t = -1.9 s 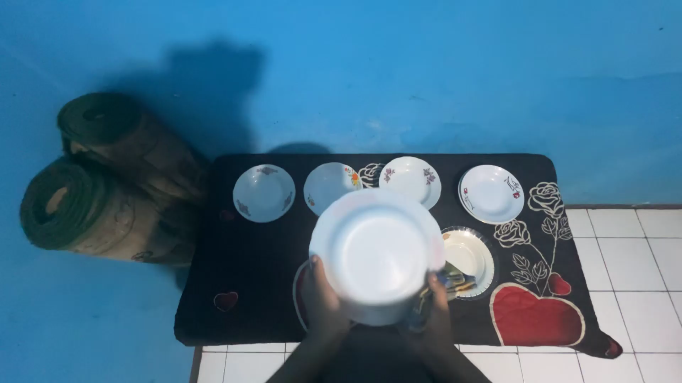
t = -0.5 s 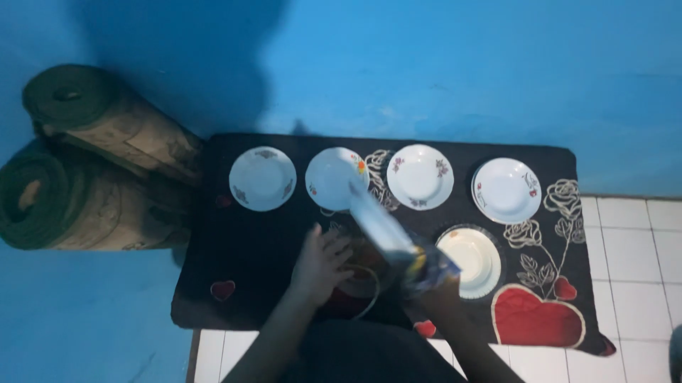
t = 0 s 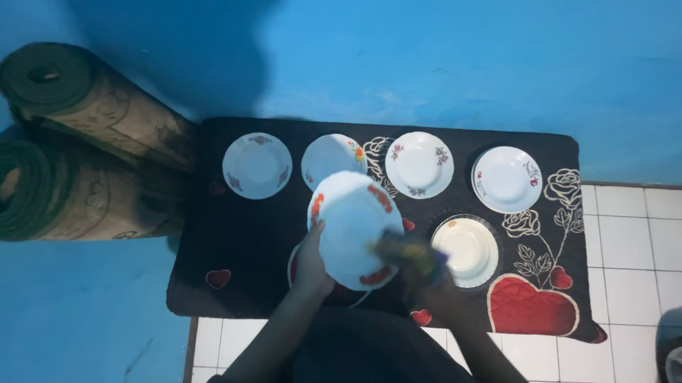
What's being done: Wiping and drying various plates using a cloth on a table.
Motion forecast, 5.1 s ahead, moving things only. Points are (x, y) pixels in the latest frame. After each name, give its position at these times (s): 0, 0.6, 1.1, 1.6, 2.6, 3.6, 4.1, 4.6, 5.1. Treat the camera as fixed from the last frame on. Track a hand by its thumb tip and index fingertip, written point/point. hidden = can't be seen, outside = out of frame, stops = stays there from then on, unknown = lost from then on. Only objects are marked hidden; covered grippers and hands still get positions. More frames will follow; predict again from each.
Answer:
white plate with orange flowers: (355, 231) (365, 231) (396, 263) (378, 250) (375, 236) (400, 251) (361, 224) (378, 237) (364, 243)
yellow and blue checked cloth: (409, 257) (353, 261) (391, 247) (418, 238) (374, 271) (393, 223) (379, 260) (356, 258) (402, 241)
left hand: (333, 226)/(355, 217) (321, 234)/(341, 224) (355, 253)/(378, 242) (333, 240)/(362, 229) (323, 233)/(350, 224) (351, 247)/(375, 227) (307, 223)/(333, 205) (324, 242)/(355, 234) (314, 237)/(341, 222)
right hand: (407, 269)/(404, 257) (349, 296)/(344, 251) (364, 272)/(376, 236) (395, 273)/(400, 223) (374, 320)/(357, 267) (360, 256)/(372, 215) (370, 306)/(360, 254) (349, 294)/(342, 250) (388, 283)/(381, 229)

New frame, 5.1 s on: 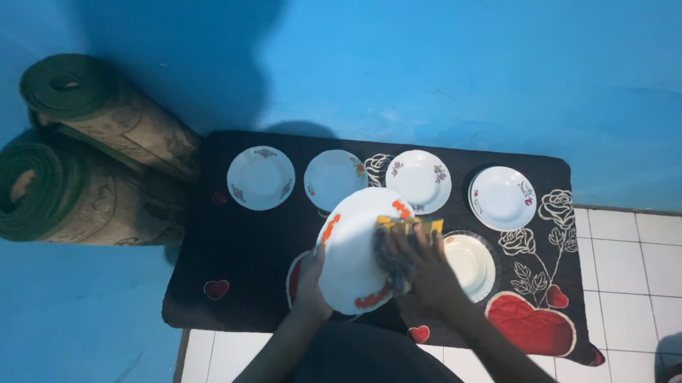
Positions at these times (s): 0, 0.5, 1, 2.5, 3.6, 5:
white plate with orange flowers: (365, 250) (381, 262) (375, 251) (366, 259) (375, 270) (388, 286)
yellow and blue checked cloth: (403, 250) (378, 241) (366, 289) (380, 294) (362, 311) (376, 283)
left hand: (318, 242)/(344, 230) (332, 253)/(360, 242) (327, 250)/(352, 240) (318, 258)/(343, 241) (323, 274)/(350, 255) (350, 286)/(371, 274)
right hand: (388, 291)/(382, 237) (355, 275)/(360, 235) (356, 326)/(352, 277) (375, 340)/(360, 289) (352, 360)/(349, 309) (351, 318)/(356, 280)

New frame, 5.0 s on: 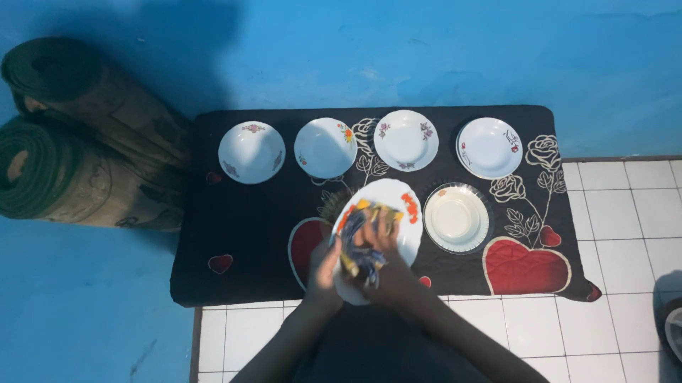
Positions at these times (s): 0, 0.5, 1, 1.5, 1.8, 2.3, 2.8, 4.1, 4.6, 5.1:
white plate with orange flowers: (376, 240) (362, 228) (372, 222) (367, 220) (352, 218) (373, 228) (368, 214) (371, 221) (364, 200) (363, 217)
yellow and blue checked cloth: (365, 243) (396, 239) (358, 253) (353, 243) (372, 252) (366, 226) (357, 254) (437, 226) stops
left hand: (339, 244)/(359, 233) (321, 226)/(347, 214) (330, 228)/(348, 215) (324, 223)/(349, 214) (309, 215)/(333, 201) (332, 223)/(355, 210) (329, 218)/(350, 207) (314, 225)/(333, 220) (314, 221)/(323, 216) (302, 227)/(324, 223)
right hand: (345, 278)/(345, 241) (396, 286)/(377, 239) (355, 296)/(346, 251) (341, 281)/(337, 247) (373, 296)/(358, 261) (368, 201)/(365, 203) (369, 284)/(344, 246) (403, 229)/(411, 205) (406, 215)/(405, 201) (407, 226)/(413, 219)

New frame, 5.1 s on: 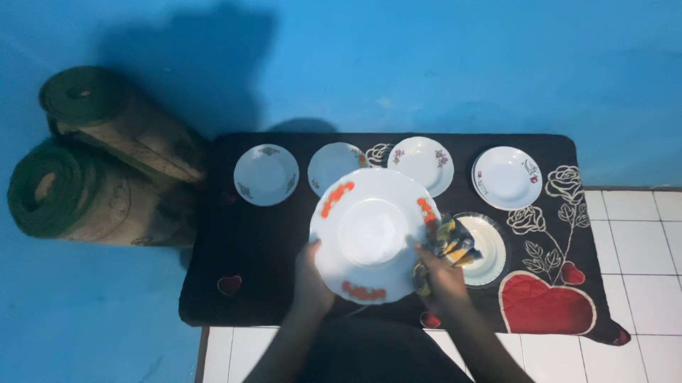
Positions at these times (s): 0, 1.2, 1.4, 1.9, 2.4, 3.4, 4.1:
white plate with orange flowers: (375, 235) (378, 226) (381, 218) (378, 233) (378, 218) (378, 207) (375, 217)
left hand: (314, 243)/(336, 239) (324, 233)/(337, 230) (332, 247)/(345, 229) (316, 228)/(329, 221) (327, 241)/(340, 218) (353, 261)/(344, 243) (325, 237)/(336, 218)
right hand: (419, 248)/(426, 239) (425, 242)/(417, 233) (419, 248)/(410, 235) (425, 239)/(425, 231) (419, 243)/(409, 235) stops

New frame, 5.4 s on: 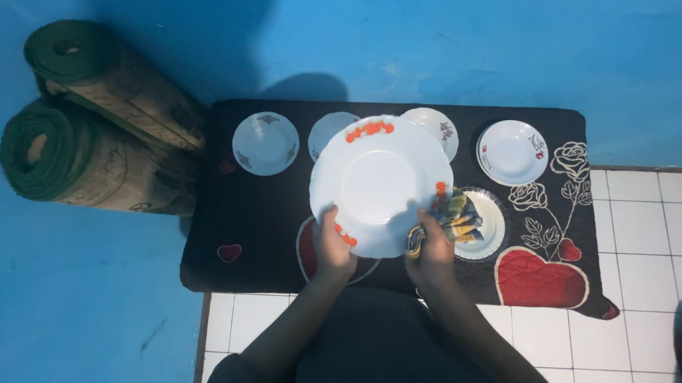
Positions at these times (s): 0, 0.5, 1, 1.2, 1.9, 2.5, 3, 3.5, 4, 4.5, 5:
white plate with orange flowers: (382, 186) (380, 186) (381, 192) (379, 197) (383, 184) (380, 208) (384, 192) stops
yellow and blue checked cloth: (453, 218) (455, 214) (458, 209) (459, 209) (457, 221) (464, 214) (464, 218) (464, 219) (467, 217) (468, 209) (473, 205)
left hand: (331, 208)/(339, 195) (350, 224)/(342, 206) (312, 194)/(334, 184) (308, 186)/(331, 179) (342, 211)/(343, 194) (322, 193)/(335, 187) (332, 202)/(332, 194) (335, 209)/(339, 195) (328, 206)/(344, 192) (321, 190)/(336, 183) (325, 205)/(336, 197)
right hand: (422, 210)/(421, 197) (423, 210)/(427, 195) (427, 208)/(433, 196) (425, 210)/(432, 194) (425, 211)/(416, 203) (429, 215)/(428, 206) (434, 212)/(425, 208) (430, 216)/(427, 206) (434, 213)/(426, 206) (428, 216)/(436, 197) (440, 204)/(439, 193)

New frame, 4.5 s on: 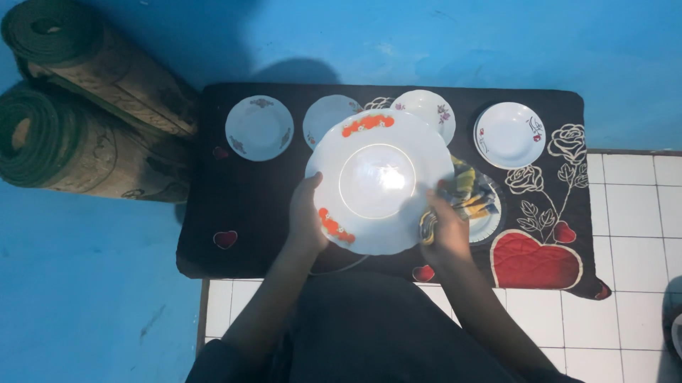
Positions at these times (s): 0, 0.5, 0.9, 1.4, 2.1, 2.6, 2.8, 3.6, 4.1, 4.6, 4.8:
white plate with orange flowers: (379, 182) (381, 179) (377, 172) (378, 178) (383, 168) (383, 173) (382, 171) (383, 179) (373, 184) (339, 216) (315, 223)
yellow and blue checked cloth: (466, 195) (471, 191) (456, 204) (463, 190) (457, 202) (462, 205) (461, 205) (467, 196) (452, 206) (408, 201) (369, 196)
left hand: (316, 175)/(332, 169) (321, 191)/(332, 183) (327, 198)/(339, 182) (309, 167)/(333, 146) (336, 204)/(340, 182) (348, 210)/(345, 190) (354, 221)/(335, 199) (317, 184)/(329, 159) (334, 217)/(330, 202) (287, 213)/(299, 216) (271, 232)/(281, 229)
right hand: (425, 203)/(433, 183) (438, 190)/(437, 178) (427, 199)/(418, 186) (430, 188)/(424, 179) (425, 188)/(421, 187) (431, 198)/(430, 185) (429, 200)/(424, 190) (430, 192)/(423, 182) (411, 210)/(423, 185) (378, 211)/(385, 195) (349, 210)/(353, 193)

